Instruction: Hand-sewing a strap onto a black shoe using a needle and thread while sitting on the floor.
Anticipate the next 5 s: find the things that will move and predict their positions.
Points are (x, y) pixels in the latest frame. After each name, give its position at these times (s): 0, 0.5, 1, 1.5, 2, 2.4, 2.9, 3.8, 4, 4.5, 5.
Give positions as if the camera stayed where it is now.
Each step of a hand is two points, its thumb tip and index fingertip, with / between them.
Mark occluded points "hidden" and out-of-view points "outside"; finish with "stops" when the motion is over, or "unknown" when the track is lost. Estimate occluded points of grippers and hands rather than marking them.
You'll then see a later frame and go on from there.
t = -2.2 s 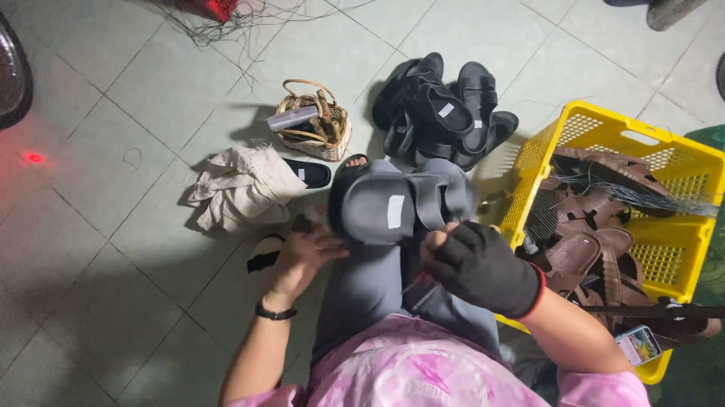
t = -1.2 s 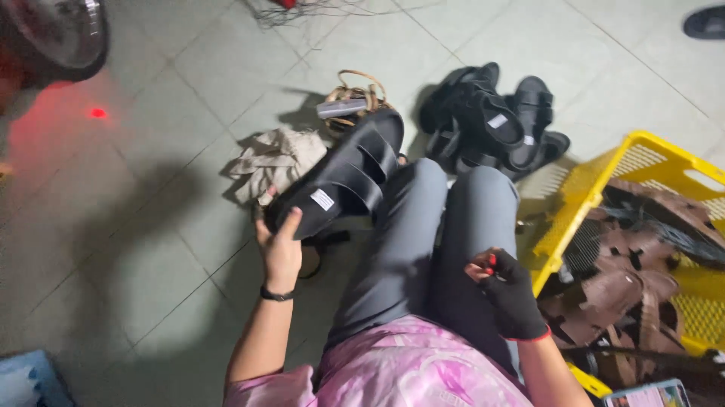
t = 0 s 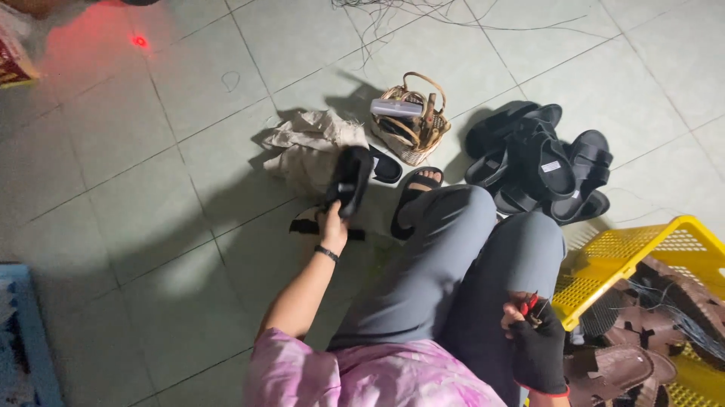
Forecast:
black sandal with white label: (349, 181) (356, 128) stops
black sandal with white label: (546, 159) (546, 159) (546, 159) (546, 159) (546, 159) (551, 145) (494, 204) (498, 250) (503, 249) (505, 243) (507, 241)
red thread snips: (530, 305) (546, 305) (583, 374) (512, 372) hidden hidden hidden hidden hidden hidden hidden
left hand: (338, 200)/(332, 203) (389, 199)/(388, 201) (406, 203)/(408, 195) (456, 238)/(456, 238) (472, 250)/(471, 242) (475, 252)/(476, 243) (511, 272)/(492, 245) (490, 319)/(494, 245) (481, 320)/(494, 254) (481, 320)/(491, 258) (486, 322)/(498, 262)
right hand: (508, 307)/(511, 298) (521, 310)/(532, 297) (563, 365)/(569, 364) (517, 391)/(520, 360) (572, 196)/(575, 194) (576, 175)/(574, 185) (513, 300)/(499, 303) (534, 287)/(553, 268) (523, 327)/(528, 295) (509, 330)/(505, 312) (520, 345)/(507, 310)

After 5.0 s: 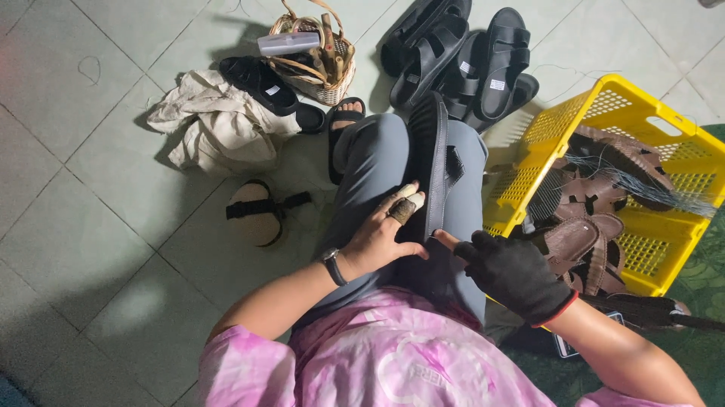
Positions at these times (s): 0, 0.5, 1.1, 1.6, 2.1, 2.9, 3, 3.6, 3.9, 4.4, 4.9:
wooden-handled sewing awl: (453, 245) (434, 239) (454, 250) (454, 250) (454, 250) (454, 250) (454, 250) (454, 250) (454, 250) (454, 250) (432, 242)
dark sewing thread: hidden hidden hidden hidden hidden (413, 130) (390, 156) (420, 204) (434, 226) (417, 230) (406, 233)
left hand: (430, 257)/(425, 194) (430, 260)/(424, 195) (374, 224)/(363, 198) (379, 217)/(369, 191) (380, 218)/(375, 201) (392, 176)/(395, 189) (279, 157)/(291, 158) (217, 160)/(194, 154) (419, 237)/(424, 195) outside/(17, 261) (413, 252)/(402, 224)
right hand: (466, 268)/(446, 240) (440, 255)/(435, 228) (568, 146)/(578, 139) (548, 85)/(564, 55) (558, 56)/(562, 5) (466, 136)/(448, 91) (516, 184)/(487, 161) (592, 156)/(592, 154) (424, 254)/(434, 236) (458, 203)/(464, 208) (432, 262)/(429, 229)

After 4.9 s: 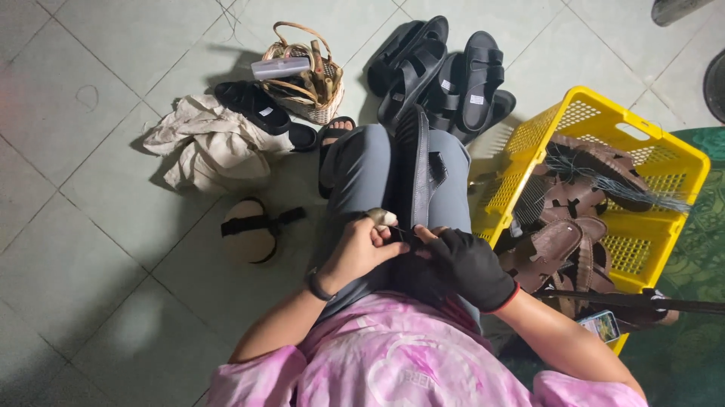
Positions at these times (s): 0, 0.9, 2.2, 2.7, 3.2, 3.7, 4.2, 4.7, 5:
wooden-handled sewing awl: (424, 240) (456, 231) (436, 241) (433, 239) (436, 239) (430, 237) (431, 242) stops
left hand: (406, 248)/(394, 223) (381, 241)/(378, 226) (420, 259)/(405, 196) (417, 252)/(405, 199) (415, 251)/(406, 204) (424, 251)/(408, 202) (404, 252)/(390, 222) (420, 256)/(410, 209) (417, 257)/(405, 209)
right hand: (425, 256)/(419, 225) (446, 253)/(444, 221) (440, 251)/(425, 226) (443, 247)/(421, 224) (446, 250)/(432, 231) (434, 251)/(425, 227) (432, 256)/(430, 239) (438, 256)/(426, 235) (431, 255)/(416, 231)

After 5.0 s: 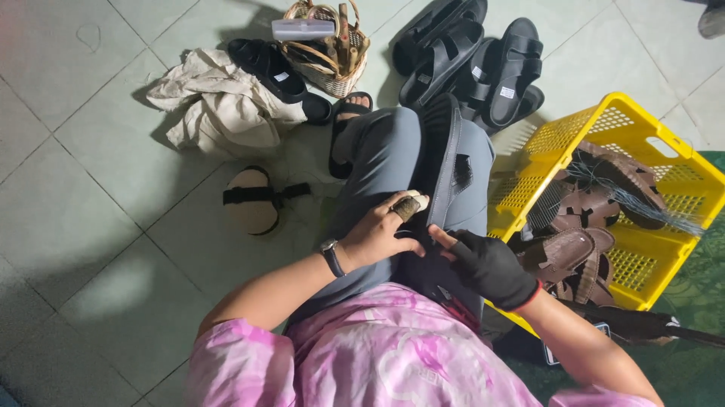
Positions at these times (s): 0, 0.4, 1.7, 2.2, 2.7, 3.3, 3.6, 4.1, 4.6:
wooden-handled sewing awl: (446, 245) (441, 240) (459, 272) (471, 249) (462, 255) (453, 260) (461, 248) (450, 238) (446, 240)
dark sewing thread: hidden hidden (457, 232) (446, 247) (431, 232) (413, 215) (420, 231) (407, 227) hidden
left hand: (430, 254)/(424, 204) (414, 252)/(397, 242) (432, 243)/(424, 251) (442, 265)/(427, 264) (430, 250)/(419, 206) (397, 196)/(405, 216) (400, 213)/(410, 224) (416, 250)/(386, 227) (424, 257)/(422, 195)
right hand: (445, 254)/(433, 228) (441, 254)/(441, 233) (464, 283)/(457, 254) (450, 260)/(448, 244) (718, 180)/outside (442, 264)/(438, 247) (437, 254)/(435, 245) (431, 244)/(430, 231) (448, 253)/(439, 233)

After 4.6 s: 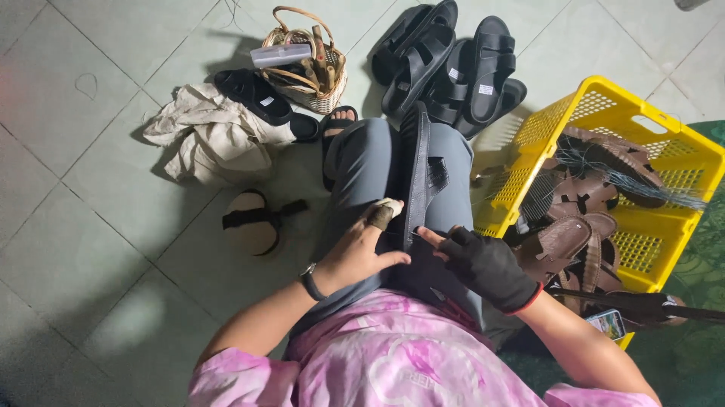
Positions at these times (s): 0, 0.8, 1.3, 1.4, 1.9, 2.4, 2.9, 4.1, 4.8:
wooden-handled sewing awl: (433, 242) (421, 237) (427, 240) (424, 236) (496, 236) (465, 227) (437, 218) (435, 233) (435, 237)
dark sewing thread: hidden hidden (409, 236) (401, 226) (448, 233) (447, 245) hidden (368, 218) hidden
left hand: (413, 261)/(404, 201) (418, 251)/(405, 208) (391, 241)/(400, 235) (397, 232)/(396, 226) (429, 241)/(415, 229) (412, 259)/(400, 260) (404, 247)/(378, 242) (328, 191)/(318, 174) (410, 247)/(403, 206)
right hand: (436, 255)/(425, 235) (429, 250)/(417, 227) (425, 252)/(425, 232) (424, 252)/(425, 230) (487, 257)/(469, 233) (515, 250)/(510, 243) (441, 244)/(438, 202) (446, 253)/(434, 220) (446, 249)/(427, 228)

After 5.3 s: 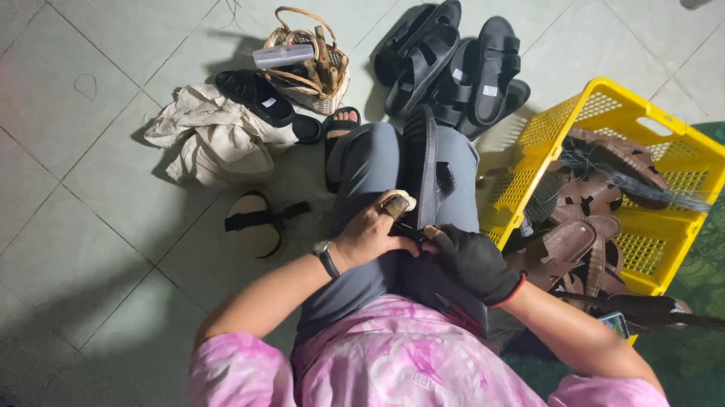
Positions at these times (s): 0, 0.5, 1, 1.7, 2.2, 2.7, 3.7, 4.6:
wooden-handled sewing awl: (426, 237) (433, 235) hidden hidden (437, 234) (460, 235) (439, 235) (428, 233)
left hand: (423, 252)/(412, 205) (402, 234)/(406, 226) (431, 243)/(419, 226) (423, 265)/(410, 254) (414, 246)/(389, 247) (402, 230)/(400, 230) (411, 239)/(407, 193) (424, 244)/(409, 203)
right hand: (433, 252)/(428, 230) (432, 250)/(432, 226) (460, 265)/(443, 231) (604, 187)/(598, 169) (441, 251)/(436, 219) (429, 245)/(428, 239) (449, 249)/(432, 222) (437, 251)/(431, 231)

